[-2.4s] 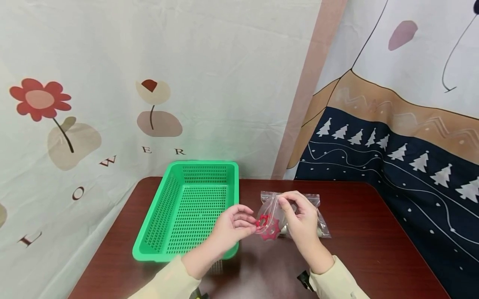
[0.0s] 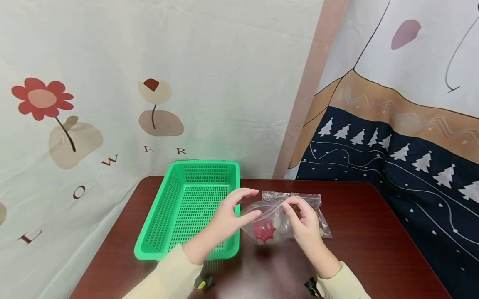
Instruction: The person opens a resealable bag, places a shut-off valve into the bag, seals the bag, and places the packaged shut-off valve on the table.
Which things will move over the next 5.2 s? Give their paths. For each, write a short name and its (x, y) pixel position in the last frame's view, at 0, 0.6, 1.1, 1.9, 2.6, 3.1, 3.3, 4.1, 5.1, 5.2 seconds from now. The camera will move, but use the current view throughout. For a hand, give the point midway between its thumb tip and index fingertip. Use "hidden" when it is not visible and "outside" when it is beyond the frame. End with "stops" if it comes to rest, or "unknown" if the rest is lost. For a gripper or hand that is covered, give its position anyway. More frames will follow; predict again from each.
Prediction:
shut-off valve with red handwheel: (265, 233) (264, 235) (265, 235) (268, 237) (270, 235) (271, 232) (272, 234) (273, 234) (277, 231) (277, 231)
clear resealable bag: (267, 223) (268, 226) (270, 227) (271, 228) (271, 225) (271, 223) (272, 224) (272, 224) (277, 221) (277, 221)
left hand: (253, 203) (266, 210) (267, 208) (267, 210) (263, 211) (260, 211) (258, 212) (255, 215) (248, 217) (248, 217)
right hand: (277, 206) (271, 207) (270, 207) (272, 207) (275, 204) (278, 202) (278, 202) (279, 202) (286, 199) (287, 198)

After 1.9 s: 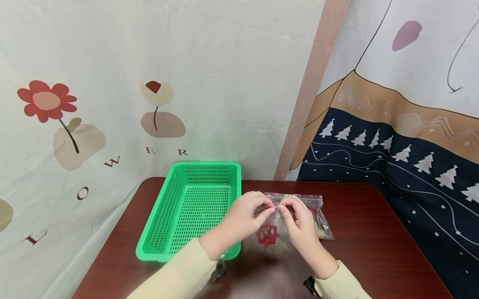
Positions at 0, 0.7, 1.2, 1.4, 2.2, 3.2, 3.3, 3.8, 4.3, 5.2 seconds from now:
shut-off valve with red handwheel: (269, 238) (271, 236) (272, 233) (273, 235) (274, 235) (278, 232) stops
clear resealable bag: (272, 229) (272, 226) (272, 224) (273, 225) (273, 225) (278, 222) stops
left hand: (268, 211) (264, 212) (261, 212) (259, 213) (256, 216) (249, 218) (249, 218) (245, 221) (245, 219) (240, 220)
right hand: (273, 208) (276, 205) (279, 203) (279, 203) (279, 203) (287, 200) stops

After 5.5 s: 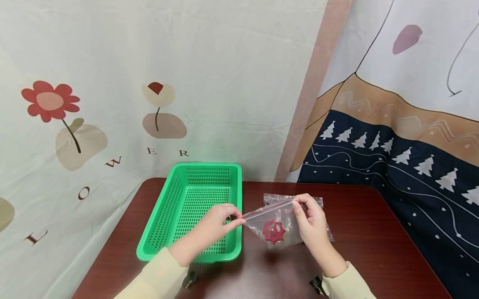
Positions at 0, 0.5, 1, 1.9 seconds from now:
shut-off valve with red handwheel: (275, 234) (282, 231) (304, 229) (347, 231)
clear resealable bag: (274, 223) (280, 221) (301, 221) (352, 223)
left hand: (238, 224) (227, 213) (164, 197) (145, 212)
right hand: (286, 203) (292, 200) (316, 200) (364, 201)

